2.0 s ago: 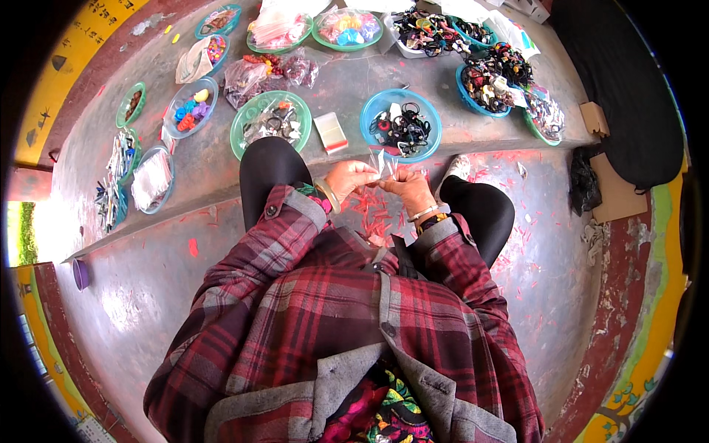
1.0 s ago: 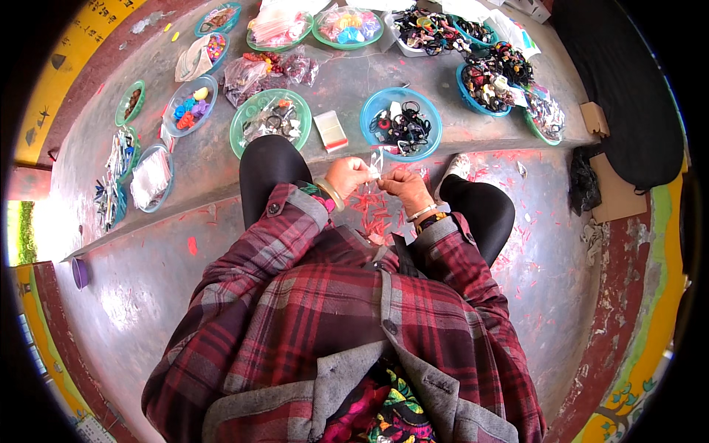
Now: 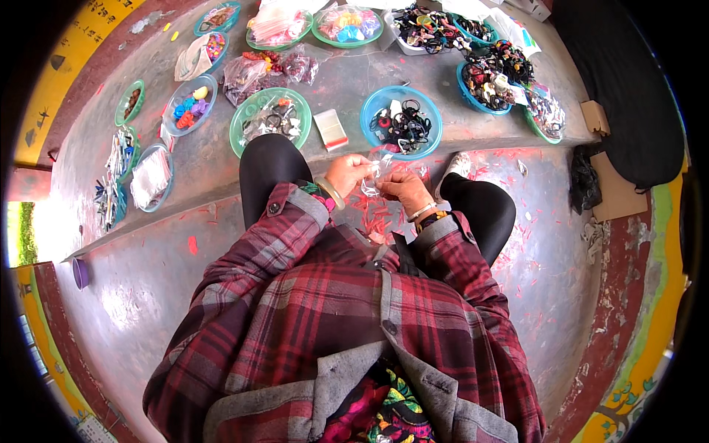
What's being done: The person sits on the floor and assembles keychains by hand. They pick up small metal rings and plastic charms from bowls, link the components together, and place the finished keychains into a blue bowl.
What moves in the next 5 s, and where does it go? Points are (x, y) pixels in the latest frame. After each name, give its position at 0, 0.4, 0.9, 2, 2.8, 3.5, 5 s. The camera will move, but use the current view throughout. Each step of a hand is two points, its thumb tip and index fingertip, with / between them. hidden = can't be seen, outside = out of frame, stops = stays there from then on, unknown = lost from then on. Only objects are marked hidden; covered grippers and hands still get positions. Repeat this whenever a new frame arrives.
small clear plastic bag with red strip: (376, 175) (377, 165) (376, 161) (382, 168) stops
right hand: (381, 186)/(378, 185) (390, 177)/(395, 180) (382, 179)/(391, 173) (397, 168)/(398, 156) (399, 168)/(400, 167) (397, 167)/(390, 171) (388, 184)/(384, 179)

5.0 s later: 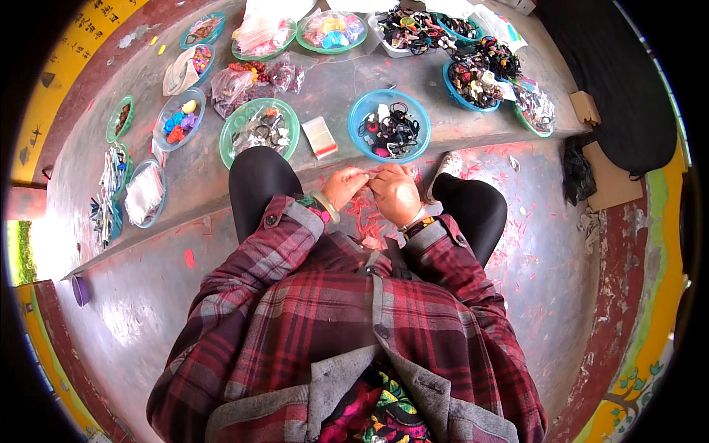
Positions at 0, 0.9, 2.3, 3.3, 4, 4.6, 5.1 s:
small clear plastic bag with red strip: (370, 175) hidden hidden hidden (369, 159) (321, 131) (328, 152)
brown hair tie with charm: hidden hidden hidden (403, 147) (363, 185) (367, 178) (367, 178)
left hand: (366, 176)/(370, 176) (354, 163)/(348, 170) (356, 171)/(352, 178) (353, 170)/(351, 177) (356, 157)/(363, 159) (320, 132)/(327, 130) (321, 148)/(329, 149)
right hand: (377, 189)/(373, 184) (384, 152)/(388, 153) (416, 131)/(413, 124) (419, 142)/(411, 142) (396, 142)/(391, 144) (378, 203)/(379, 197) (360, 200)/(363, 185)

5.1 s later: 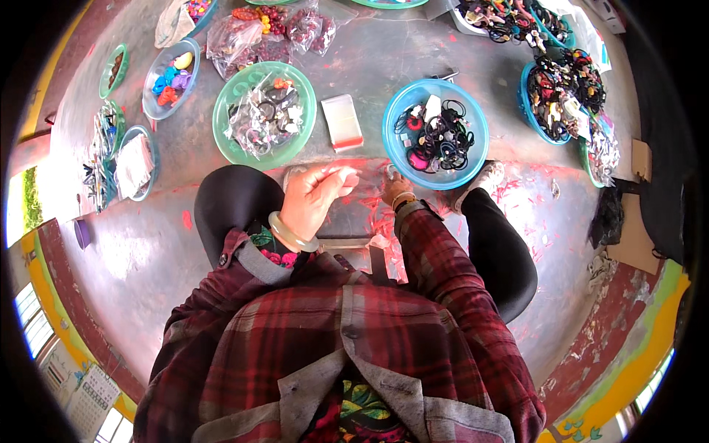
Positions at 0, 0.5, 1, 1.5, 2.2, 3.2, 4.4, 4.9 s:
small clear plastic bag with red strip: (349, 177) (354, 174) (349, 165) (350, 165) (390, 195) (386, 214) stops
brown hair tie with charm: (391, 172) (392, 171) (393, 184) (391, 246) (392, 243) (380, 245) (380, 244) (385, 243)
left hand: (340, 173)/(351, 170) (344, 173)/(355, 173) (345, 169)/(355, 169) (353, 166)/(361, 166) (385, 200)/(383, 200) (391, 201)/(399, 201) (388, 194)/(402, 197) (395, 210)/(408, 200)
right hand: (381, 189)/(388, 170) (387, 179)/(389, 170) (394, 170)/(390, 171) (398, 214)/(394, 209) (418, 197)/(408, 198) (401, 216)/(397, 208) (409, 208)/(409, 202) (402, 211)/(405, 203)

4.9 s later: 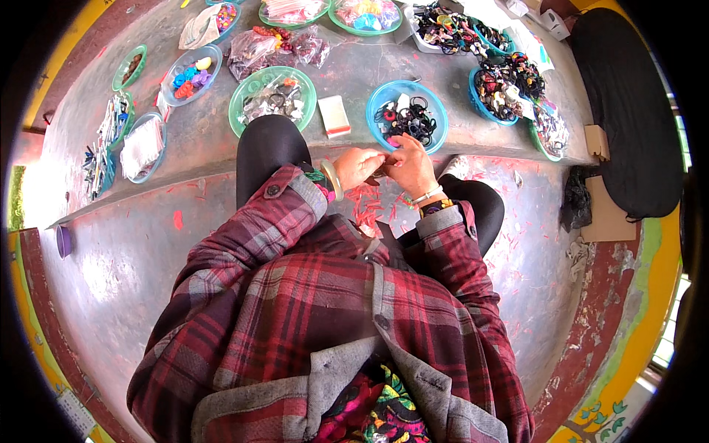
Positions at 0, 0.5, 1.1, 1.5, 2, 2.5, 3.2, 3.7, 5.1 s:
left hand: (381, 159)/(390, 157) (373, 143)/(383, 151) (374, 143)/(385, 150) (377, 143)/(387, 148) (375, 145)/(382, 150) (370, 140)/(376, 140) (372, 151)/(380, 147) (370, 165)/(375, 163) (373, 163)/(379, 160)
right hand: (386, 165)/(388, 159) (388, 156)/(387, 146) (383, 164)/(380, 155) (392, 155)/(393, 153) (392, 149)/(390, 149) (393, 147)/(385, 150) (388, 151)/(387, 145) (380, 164)/(382, 165) (383, 161)/(386, 162)

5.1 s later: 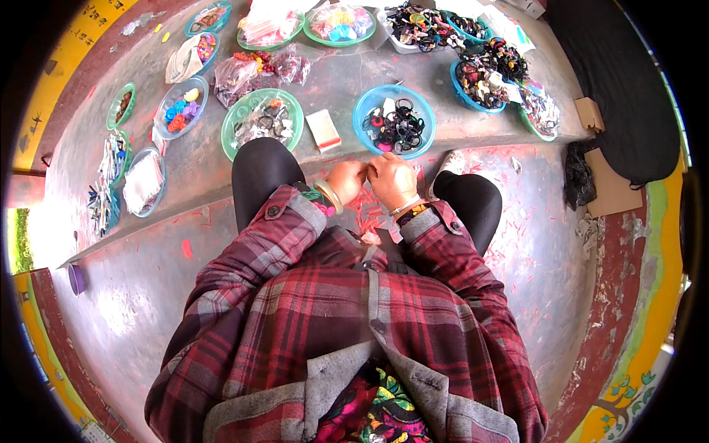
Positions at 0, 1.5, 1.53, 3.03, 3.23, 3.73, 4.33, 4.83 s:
small clear plastic bag with red strip: (367, 173) (344, 156) (344, 157) (349, 159) (347, 158) (365, 171) (371, 169) (370, 173)
left hand: (365, 171)/(371, 168) (342, 146)/(348, 145) (342, 147)/(348, 145) (350, 148)/(354, 146) (349, 148)/(353, 147) (356, 151)/(368, 154) (364, 156)/(370, 156) (362, 156)/(368, 157)
right hand: (373, 167)/(377, 168) (399, 175)/(399, 174) (397, 177)/(398, 176) (388, 198)/(390, 200) (388, 185)/(384, 186) (386, 163)/(383, 157) stops

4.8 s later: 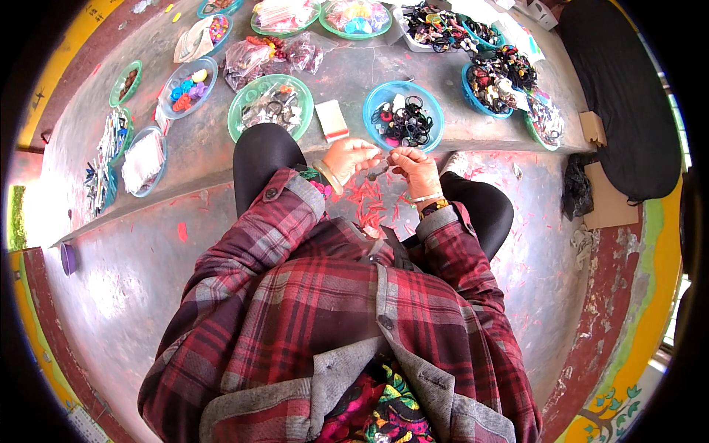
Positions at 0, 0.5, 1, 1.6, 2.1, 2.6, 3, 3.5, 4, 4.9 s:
small clear plastic bag with red strip: (379, 166) (379, 170) (380, 170) (381, 171) (381, 170) (379, 176) (378, 170) (378, 174) (254, 86) hidden
brown hair tie with charm: (378, 171) (378, 174) (380, 173) (381, 176) (379, 174) (379, 180) (377, 174) (377, 179) (256, 91) hidden
left hand: (372, 149)/(378, 150) (373, 149)/(378, 152) (374, 152)/(379, 154) (371, 147)/(380, 151) (373, 150)/(377, 154) (378, 156)/(381, 161) (373, 148)/(375, 156) (370, 154)/(374, 155) (237, 85)/(239, 83) (247, 70)/(253, 74)
right hand: (397, 155)/(395, 152) (395, 155)/(392, 152) (394, 158)/(392, 151) (396, 158)/(392, 155) (401, 153)/(395, 147) (385, 163)/(385, 164) (391, 157)/(393, 163) (391, 155)/(391, 163) (397, 149)/(391, 161) (380, 165)/(378, 177)

